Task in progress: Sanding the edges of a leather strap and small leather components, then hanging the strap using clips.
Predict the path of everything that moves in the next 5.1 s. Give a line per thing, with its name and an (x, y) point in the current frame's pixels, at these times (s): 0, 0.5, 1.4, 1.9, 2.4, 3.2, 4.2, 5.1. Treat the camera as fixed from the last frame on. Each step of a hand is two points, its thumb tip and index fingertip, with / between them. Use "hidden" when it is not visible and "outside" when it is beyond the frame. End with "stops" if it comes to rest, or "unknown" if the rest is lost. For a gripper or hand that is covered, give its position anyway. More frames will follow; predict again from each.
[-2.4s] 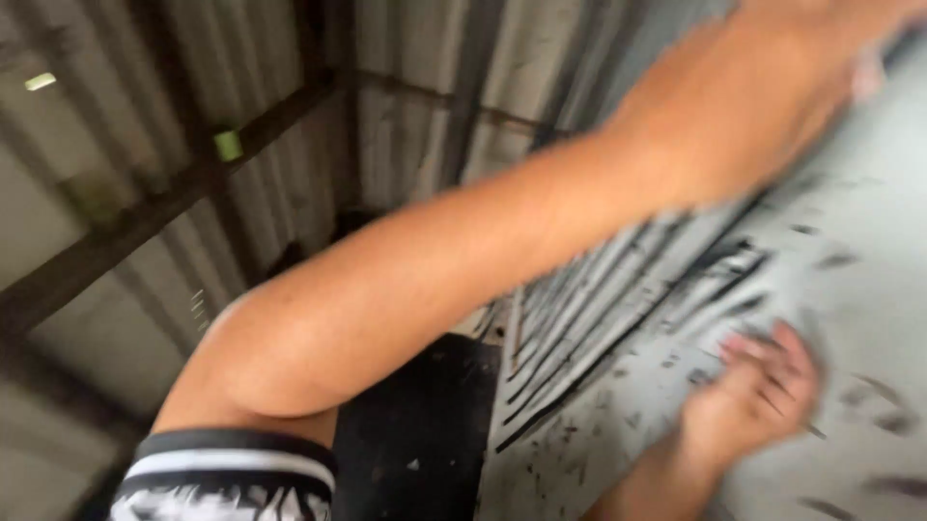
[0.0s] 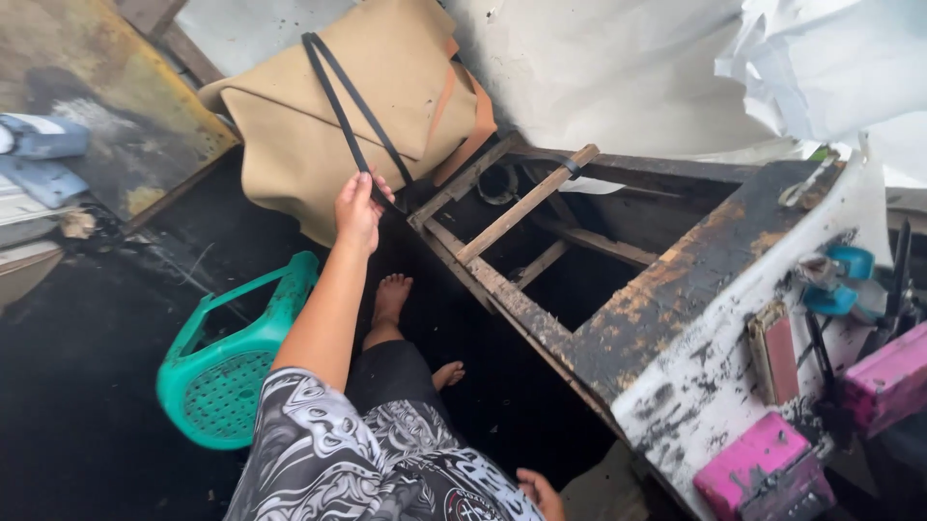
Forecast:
black leather strap: (342, 123) (370, 324) (503, 482) (556, 500) (562, 474) (462, 430) (510, 463) (459, 431)
large reddish-brown sanding block: hidden hidden hidden hidden (922, 396) (922, 396) outside (584, 478)
left hand: (366, 174)/(374, 166) (375, 351)/(392, 332) (462, 414)/(473, 394) (441, 359)/(458, 334) (473, 321)/(511, 283) (469, 397)/(451, 397) (500, 465)/(514, 436) (455, 437)/(456, 376)
right hand: (515, 493)/(519, 471) (431, 466)/(444, 408) outside outside outside outside outside (588, 502)/(621, 479)

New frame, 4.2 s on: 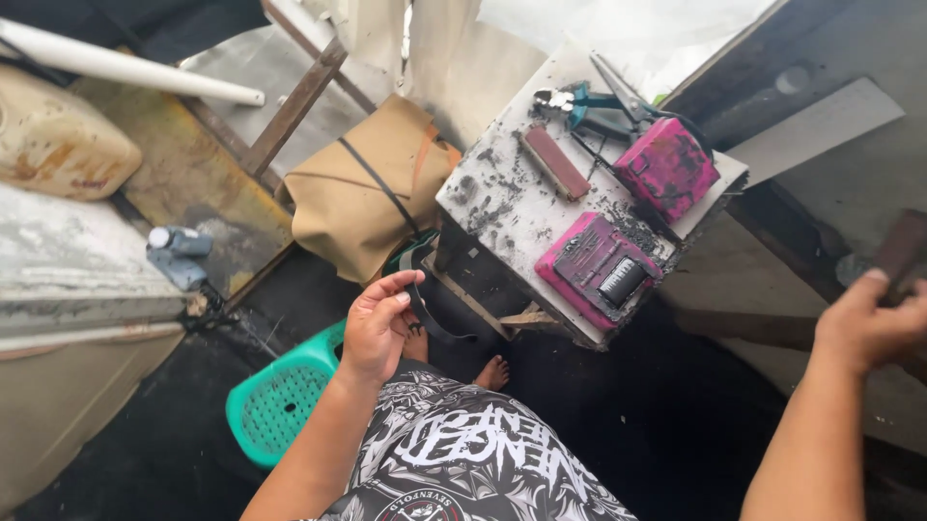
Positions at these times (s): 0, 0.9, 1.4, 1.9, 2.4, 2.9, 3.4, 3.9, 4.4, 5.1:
black leather strap: (416, 297) (366, 258) (318, 254) (347, 262) (336, 262) (303, 313) (323, 273) (328, 257) (342, 259) (363, 258)
large reddish-brown sanding block: (901, 258) (431, 251) (412, 238) (379, 256) (366, 236) (326, 253) (399, 229) (361, 353) (455, 443) (535, 450)
left hand: (406, 295)/(415, 275) (359, 254)/(363, 225) (309, 252)/(319, 211) (333, 257)/(338, 224) (328, 273)/(346, 214) (303, 284)/(344, 216) (306, 293)/(344, 219) (318, 228)/(325, 194) (286, 184)/(279, 147) (260, 170)/(246, 135)
right hand: (881, 275)/(916, 280) (444, 277)/(461, 253) (396, 285)/(405, 241) (417, 267)/(378, 247) (373, 288)/(390, 238) (357, 294)/(353, 261) (389, 280)/(419, 225) (356, 393)/(359, 333) (484, 467)/(469, 413) (529, 488)/(544, 440)

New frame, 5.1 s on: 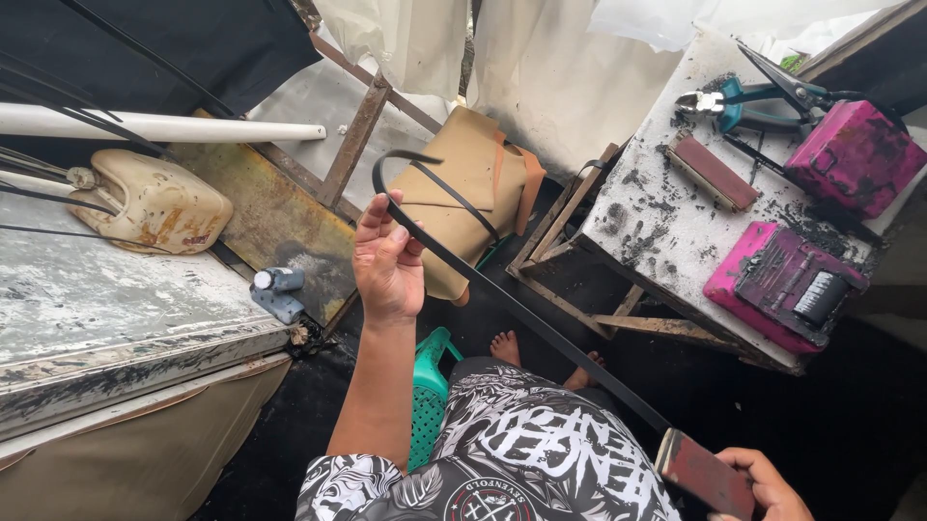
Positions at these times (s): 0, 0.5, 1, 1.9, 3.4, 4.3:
black leather strap: (500, 297) (480, 297) (446, 340) (500, 384) (510, 311) (539, 356)
large reddish-brown sanding block: (705, 475) (706, 467) (707, 462) (544, 327) (640, 208) (640, 208)
left hand: (402, 231)/(385, 198) (374, 230)/(348, 203) (413, 266)/(398, 229) (508, 361)/(515, 325) (470, 262)/(454, 224) (279, 194)/(259, 176)

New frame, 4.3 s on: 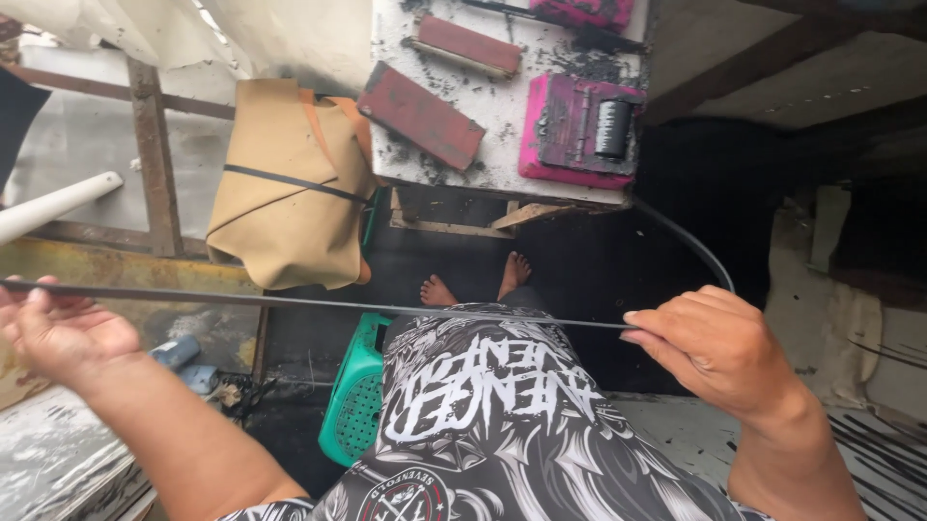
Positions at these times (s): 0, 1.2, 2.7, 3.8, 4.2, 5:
black leather strap: (420, 311) (413, 309) (391, 260) (399, 315) (402, 353) (405, 321)
large reddish-brown sanding block: (422, 116) (422, 116) (405, 334) (412, 257) (404, 296) (406, 257)
left hand: (44, 293)/outside (400, 275)/(401, 250) (382, 337)/(388, 276) (400, 340)/(382, 276) (403, 336)/(394, 291) (402, 341)/(394, 273)
right hand: (629, 337)/(630, 323) (454, 366)/(455, 355) (456, 353)/(437, 327) (443, 295)/(437, 256) (440, 322)/(428, 293) (443, 281)/(426, 253)

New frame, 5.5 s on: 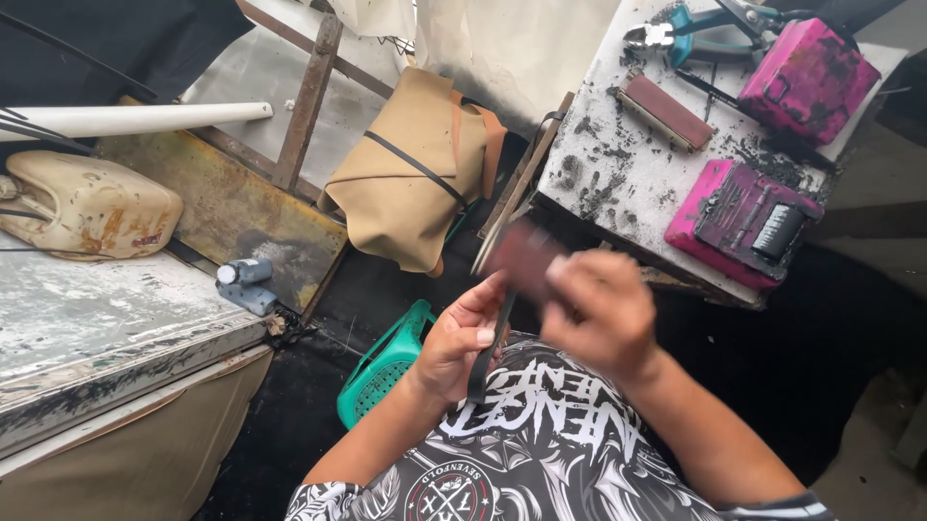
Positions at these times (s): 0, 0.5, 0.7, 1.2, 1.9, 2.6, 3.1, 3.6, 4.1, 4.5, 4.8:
black leather strap: (501, 321) (474, 270) (461, 256) (429, 260) (452, 283) (525, 298) (528, 331) (530, 309) (482, 271) (493, 292) (485, 325)
large reddish-brown sanding block: (529, 263) (520, 337) (537, 339) (577, 422) (548, 404) (532, 402) (577, 295) (589, 257) (588, 318) (540, 321) (529, 320)
left hand: (492, 339)/(506, 277) (469, 265)/(473, 205) (445, 221)/(434, 163) (342, 168)/(314, 115) (417, 211)/(413, 181) (512, 327)/(523, 280) (524, 337)/(542, 278) (515, 342)/(540, 274) (476, 245)/(485, 193) (479, 247)/(486, 227) (484, 322)/(486, 297)
right hand: (548, 297)/(551, 272) (545, 390)/(498, 326) (559, 402)/(524, 341) (589, 437)/(603, 392) (563, 425)/(581, 392) (549, 435)/(564, 374) (572, 339)/(600, 287) (582, 298)/(614, 253) (608, 371)/(556, 316) (566, 383)/(530, 327) (556, 377)/(518, 324)

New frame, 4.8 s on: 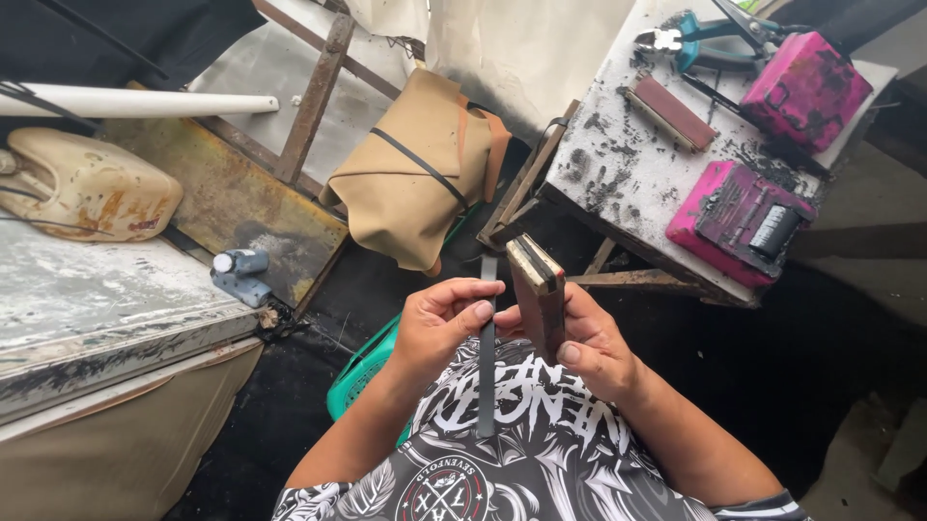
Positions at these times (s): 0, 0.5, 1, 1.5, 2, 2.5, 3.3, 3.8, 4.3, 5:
black leather strap: (488, 311) (483, 285) (505, 251) (496, 345) (508, 312) (506, 322) (543, 224) (579, 273) (661, 342) (714, 307)
large reddish-brown sanding block: (537, 295) (515, 269) (493, 311) (525, 293) (555, 264) (544, 277) (662, 128) (662, 128) (661, 140) (743, 107)
left hand: (487, 308)/(490, 284) (480, 295)/(471, 253) (485, 314)/(497, 250) (506, 320)/(511, 274) (507, 316)/(514, 267) (518, 294)/(524, 234) (497, 264)/(496, 220) (565, 287)/(579, 267) (621, 178)/(669, 121) (675, 318)/(698, 293)
right hand: (560, 355)/(523, 306) (533, 325)/(531, 261) (513, 355)/(521, 310) (545, 336)/(550, 301) (569, 318)/(576, 277) (565, 325)/(572, 284) (645, 202)/(618, 172) (593, 282)/(584, 267) (695, 352)/(694, 361) (793, 308)/(788, 308)

